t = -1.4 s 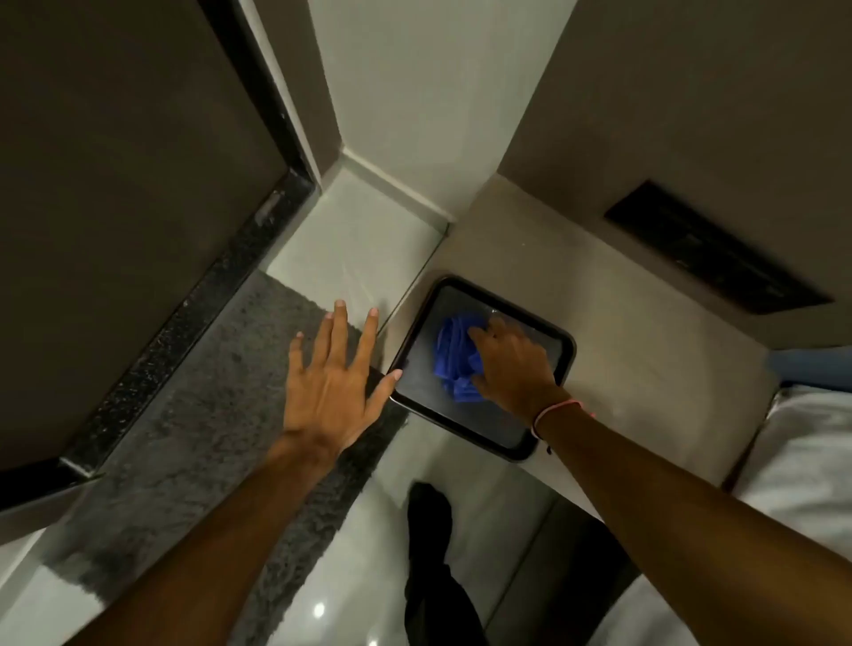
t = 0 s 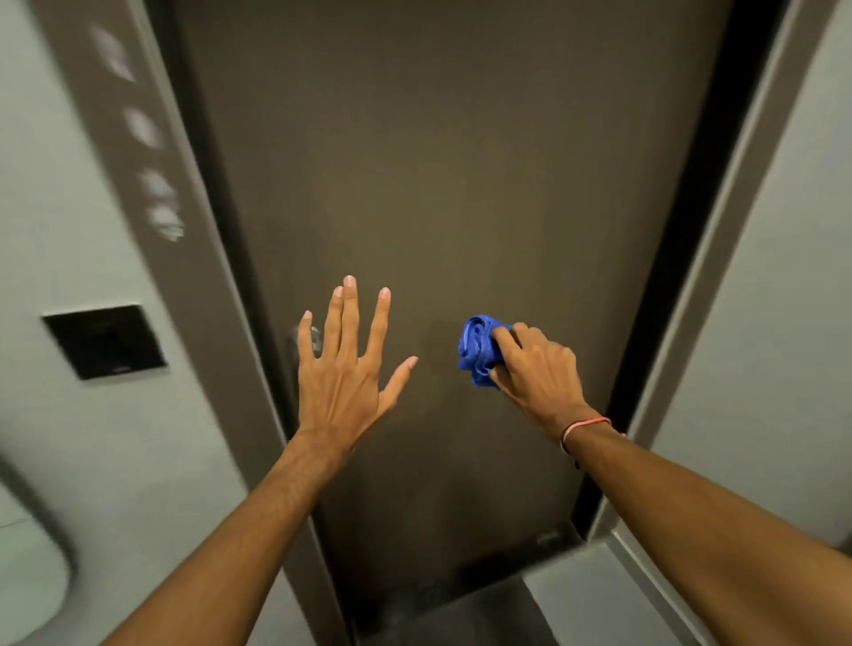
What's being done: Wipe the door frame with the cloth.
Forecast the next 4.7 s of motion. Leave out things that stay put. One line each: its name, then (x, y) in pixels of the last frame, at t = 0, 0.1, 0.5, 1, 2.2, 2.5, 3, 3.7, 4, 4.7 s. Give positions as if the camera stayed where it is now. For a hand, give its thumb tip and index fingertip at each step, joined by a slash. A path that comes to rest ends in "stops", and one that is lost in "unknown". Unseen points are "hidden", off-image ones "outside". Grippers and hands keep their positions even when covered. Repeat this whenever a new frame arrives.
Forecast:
blue cloth: (482, 350) (437, 322) (199, 261) (179, 251) outside outside outside outside (126, 122) outside
left hand: (406, 353)/(373, 291) (345, 325)/(303, 258) (111, 259)/(27, 181) (61, 211)/outside outside outside outside outside outside outside
right hand: (505, 361)/(504, 345) (457, 333)/(456, 317) (223, 273)/(227, 248) (200, 275)/(176, 234) outside outside outside (1, 46)/outside (78, 177)/(105, 91) outside

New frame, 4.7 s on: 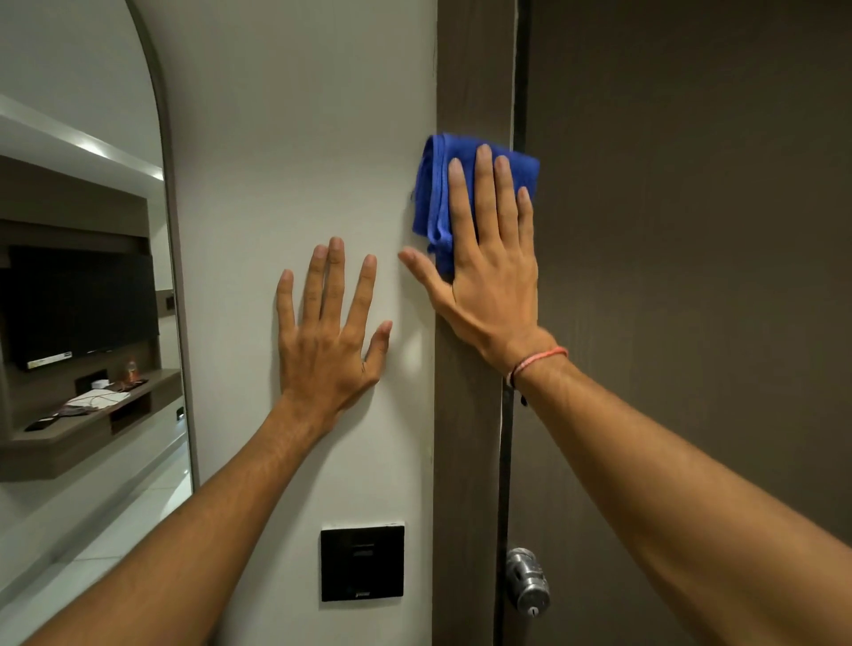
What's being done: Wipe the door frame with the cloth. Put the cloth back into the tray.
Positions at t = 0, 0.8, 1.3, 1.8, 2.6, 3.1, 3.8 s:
blue cloth: (473, 197) (474, 178) (471, 236) (468, 359) (624, 405) outside outside
left hand: (385, 319)/(359, 256) (385, 310)/(360, 244) (386, 310)/(360, 244) (388, 309)/(362, 250) (602, 385)/(600, 372) outside outside
right hand: (405, 262)/(467, 185) (409, 248)/(470, 179) (412, 279)/(465, 212) (447, 391)/(460, 338) (653, 399)/(690, 385) outside unknown

